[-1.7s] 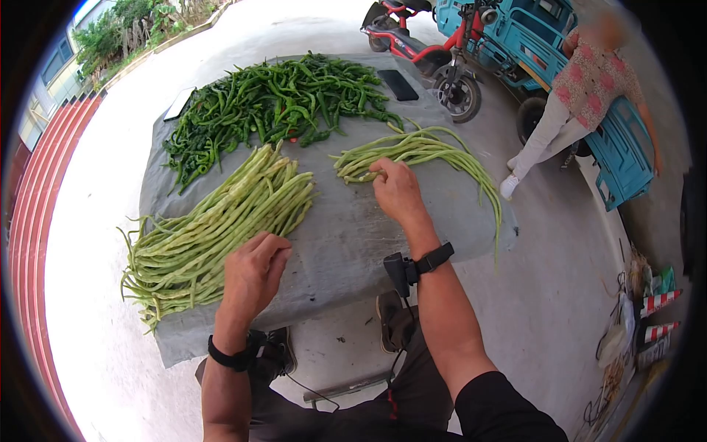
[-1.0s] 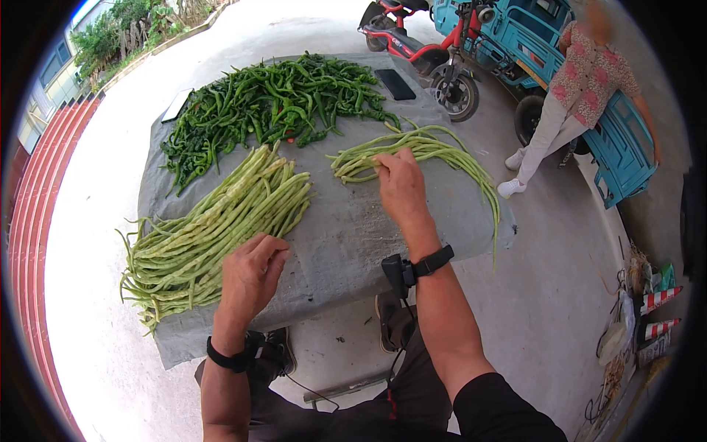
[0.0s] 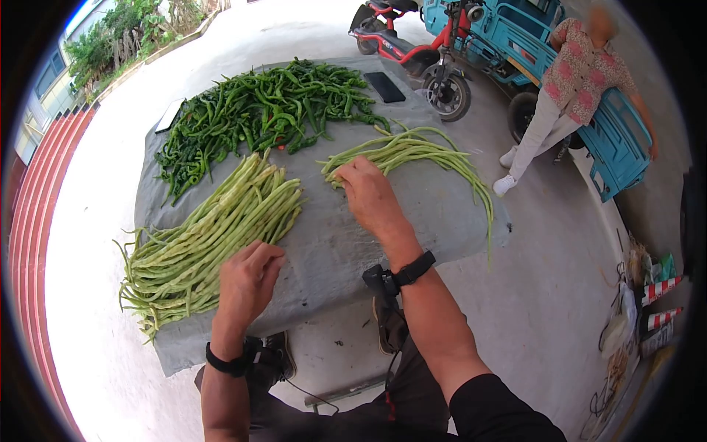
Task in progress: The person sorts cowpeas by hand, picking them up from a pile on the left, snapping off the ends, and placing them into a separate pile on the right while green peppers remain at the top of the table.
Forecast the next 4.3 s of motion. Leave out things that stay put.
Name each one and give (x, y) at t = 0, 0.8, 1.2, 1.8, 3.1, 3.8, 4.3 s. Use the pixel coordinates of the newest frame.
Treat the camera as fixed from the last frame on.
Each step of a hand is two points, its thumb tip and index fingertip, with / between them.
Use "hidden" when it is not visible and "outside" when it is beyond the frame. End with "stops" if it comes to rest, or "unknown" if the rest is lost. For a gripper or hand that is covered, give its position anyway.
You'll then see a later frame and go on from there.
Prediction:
long pale green cowpea: (400, 158) (268, 240) (279, 249) (287, 249) (214, 241) (218, 237) hidden
left hand: (280, 259)/(277, 257) (277, 261)/(280, 235) (276, 266)/(289, 257) (279, 266)/(287, 263) (163, 273)/(162, 271) (173, 272)/(170, 266) (171, 263)/(168, 260)
right hand: (345, 179)/(341, 172) (268, 222)/(255, 204) (334, 161)/(319, 135) (321, 171)/(314, 168) (280, 177)/(280, 178) (281, 177)/(284, 170) (345, 148)/(346, 143)

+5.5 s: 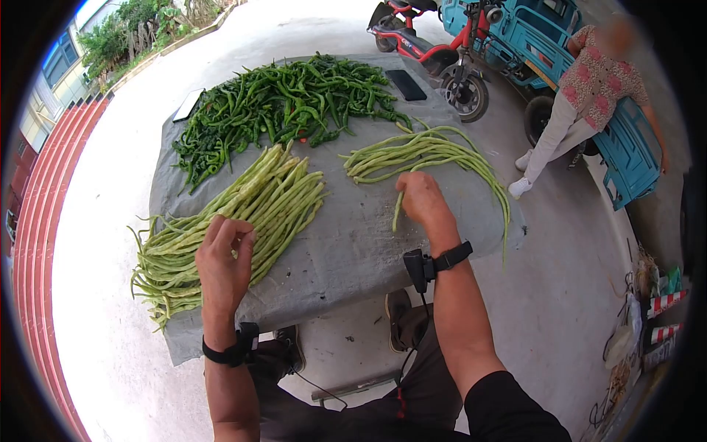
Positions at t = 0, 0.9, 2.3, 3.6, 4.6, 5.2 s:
long green cowpea: (442, 162) (357, 212) (224, 233) (234, 230) hidden hidden
left hand: (250, 235)/(246, 234) (282, 244)/(280, 241) (190, 273)/(183, 268) (168, 265)/(166, 257) (235, 234)/(235, 231) (242, 233)/(243, 230)
right hand: (410, 194)/(401, 187) (342, 189)/(342, 181) (364, 144)/(353, 149) (316, 161)/(323, 157) (375, 189)/(371, 180) (366, 184)/(366, 178)

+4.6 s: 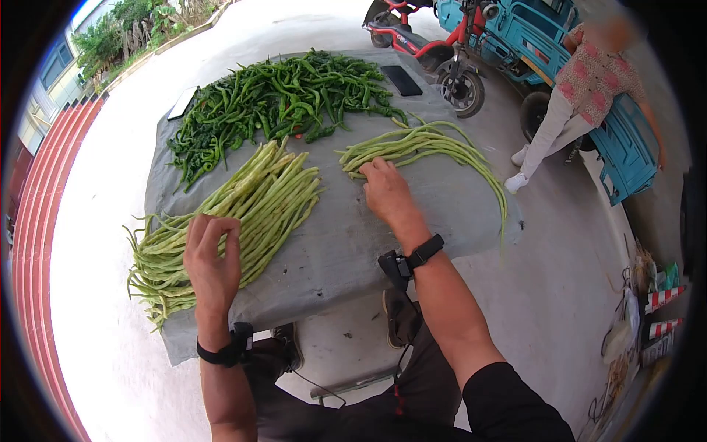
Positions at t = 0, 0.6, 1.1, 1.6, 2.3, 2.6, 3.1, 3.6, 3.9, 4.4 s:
long green cowpea: (435, 152) (439, 159) (418, 204) (395, 236) (294, 252) (304, 259) (249, 288) (208, 237) stops
left hand: (230, 231)/(230, 229) (237, 230)/(239, 228) (271, 241)/(268, 230) (307, 272)/(307, 253) (284, 258)/(306, 258) (282, 263)/(305, 269) (202, 310)/(200, 299) (139, 281)/(139, 279) (131, 273)/(132, 270) (137, 271)/(144, 267)
right hand: (371, 184)/(367, 176) (362, 180)/(362, 173) (312, 192)/(314, 184) (272, 233)/(267, 227) (452, 111)/(437, 95) (468, 111)/(453, 104) (438, 115)/(428, 111) (322, 148)/(321, 148) (300, 151)/(300, 155) (297, 153)/(297, 155)

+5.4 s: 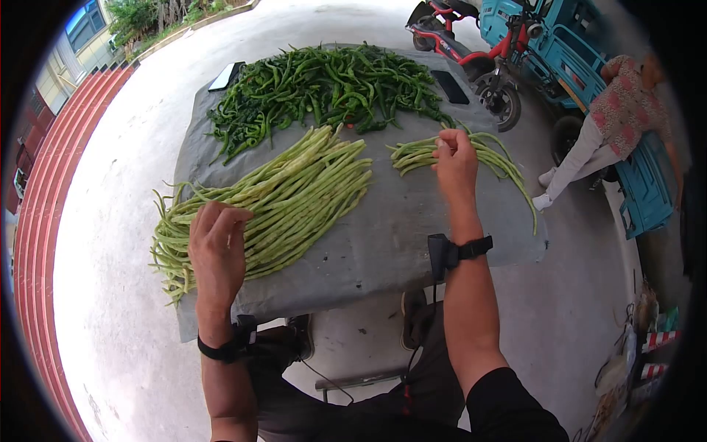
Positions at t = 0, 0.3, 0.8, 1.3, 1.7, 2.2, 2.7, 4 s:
long pale green cowpea: hidden hidden (497, 165) (489, 171) (489, 181) (483, 197) (453, 217) (419, 256)
left hand: (237, 222)/(240, 218) (290, 223)/(293, 219) (327, 227)/(333, 224) (324, 230)/(329, 226) (328, 233)/(332, 229) (345, 232)/(347, 222) (329, 218)/(332, 212) (360, 251)/(365, 232)
right hand: (440, 141)/(441, 136) (468, 161)/(470, 152) (438, 175)/(439, 161) (435, 186)/(435, 178) (439, 182)/(437, 175) (402, 189)/(400, 184) (355, 226)/(350, 228) (372, 183)/(363, 179)

